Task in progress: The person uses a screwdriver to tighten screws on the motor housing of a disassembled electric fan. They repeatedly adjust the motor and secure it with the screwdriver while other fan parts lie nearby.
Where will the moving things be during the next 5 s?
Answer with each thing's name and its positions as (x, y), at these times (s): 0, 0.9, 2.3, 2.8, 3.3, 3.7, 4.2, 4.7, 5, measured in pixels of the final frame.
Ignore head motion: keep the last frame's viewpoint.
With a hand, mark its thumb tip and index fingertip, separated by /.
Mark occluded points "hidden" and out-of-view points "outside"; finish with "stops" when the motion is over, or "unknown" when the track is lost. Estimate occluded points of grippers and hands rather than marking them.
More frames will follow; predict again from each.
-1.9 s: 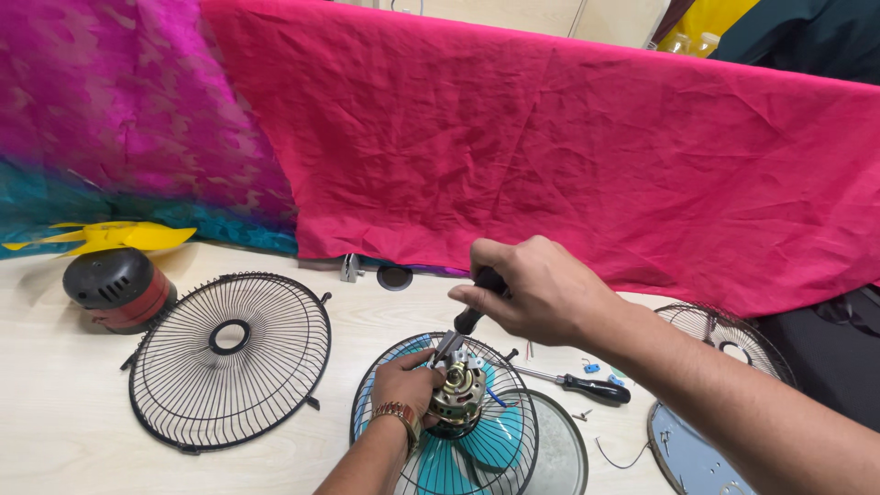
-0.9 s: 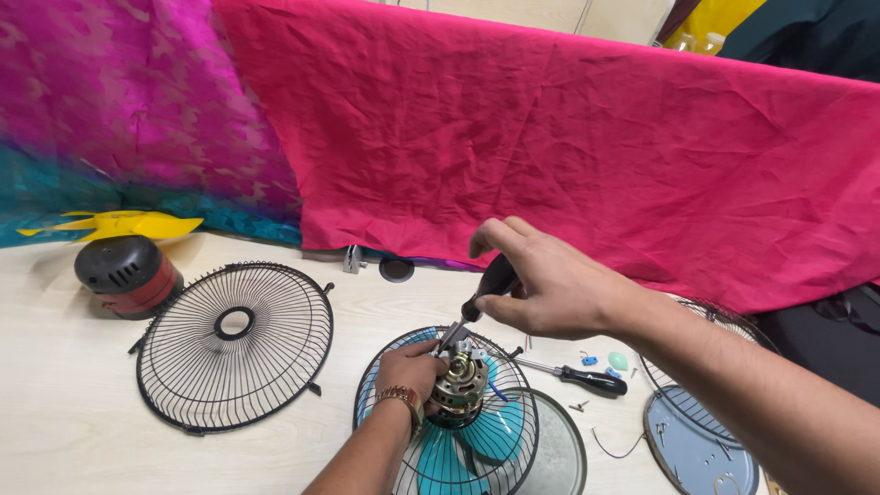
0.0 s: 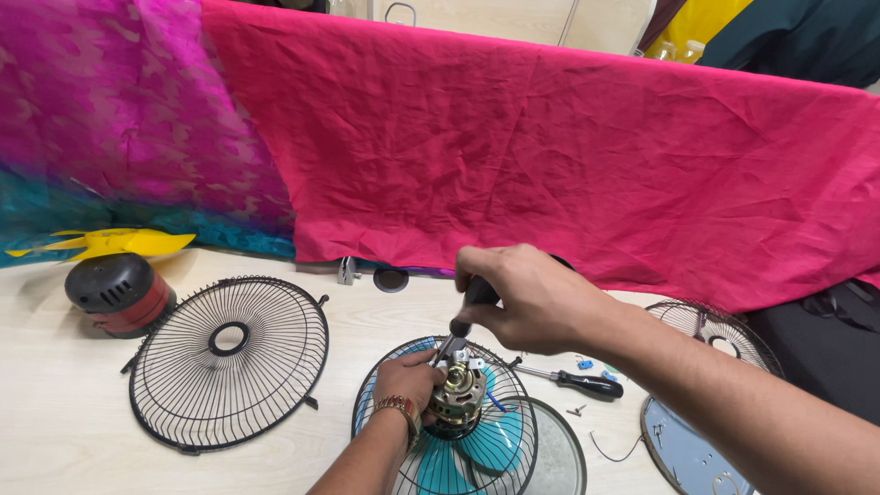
right hand: (453, 317)/(472, 289) (467, 301)/(497, 285) (462, 312)/(465, 268) (468, 318)/(460, 284) (459, 321)/(460, 292) (468, 306)/(461, 263) (478, 312)/(490, 287) (469, 300)/(501, 287) (466, 323)/(461, 292)

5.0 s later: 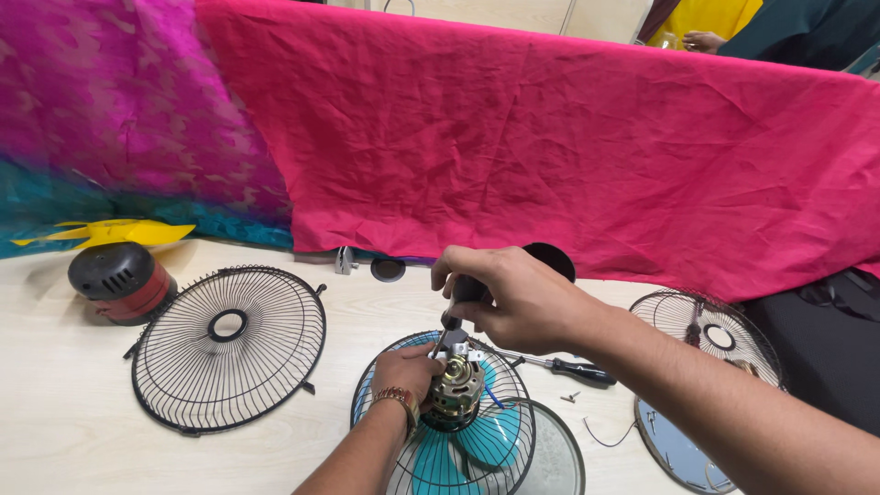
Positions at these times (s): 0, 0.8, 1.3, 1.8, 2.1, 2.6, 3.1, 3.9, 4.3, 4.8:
black-handled screwdriver: (455, 311) (470, 296) (474, 304) (475, 302) (482, 312) (479, 304) (472, 307) (458, 299) stops
right hand: (453, 310)/(450, 279) (458, 296)/(469, 259) (469, 303)/(462, 257) (477, 303)/(467, 262) (481, 312)/(511, 289) (474, 301)/(483, 268) (472, 307)/(468, 274) (452, 300)/(452, 258) (446, 300)/(452, 257) (459, 304)/(451, 268)

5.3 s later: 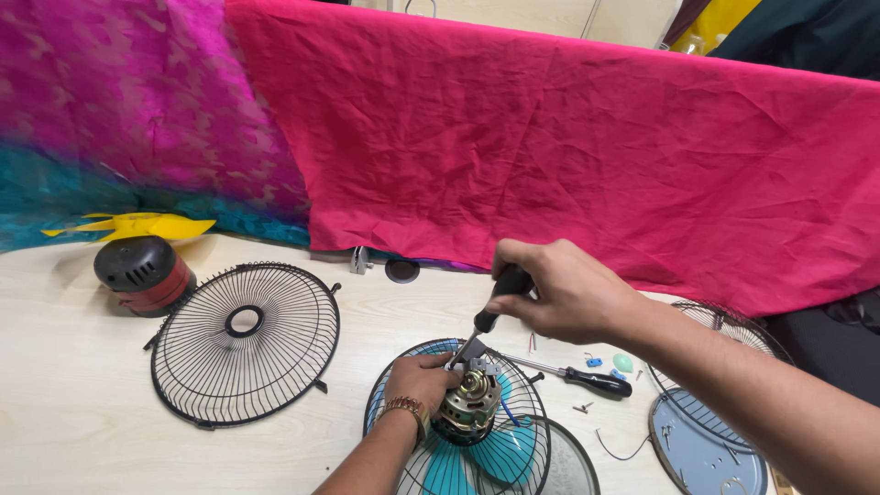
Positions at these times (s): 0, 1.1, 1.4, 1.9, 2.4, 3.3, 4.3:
black-handled screwdriver: (491, 312) (490, 305) (498, 314) (489, 316) (485, 311) (498, 318) (604, 444)
left hand: (459, 378)/(452, 361) (459, 373)/(452, 353) (459, 374)/(451, 352) (462, 375)/(454, 355) (466, 381)/(461, 356) (467, 380)/(460, 359) (479, 410)/(461, 352)
right hand: (489, 309)/(505, 286) (488, 288)/(521, 275) (498, 310)/(502, 276) (489, 307)/(515, 286) (484, 300)/(516, 278) (499, 305)/(524, 282) (499, 381)/(503, 363)

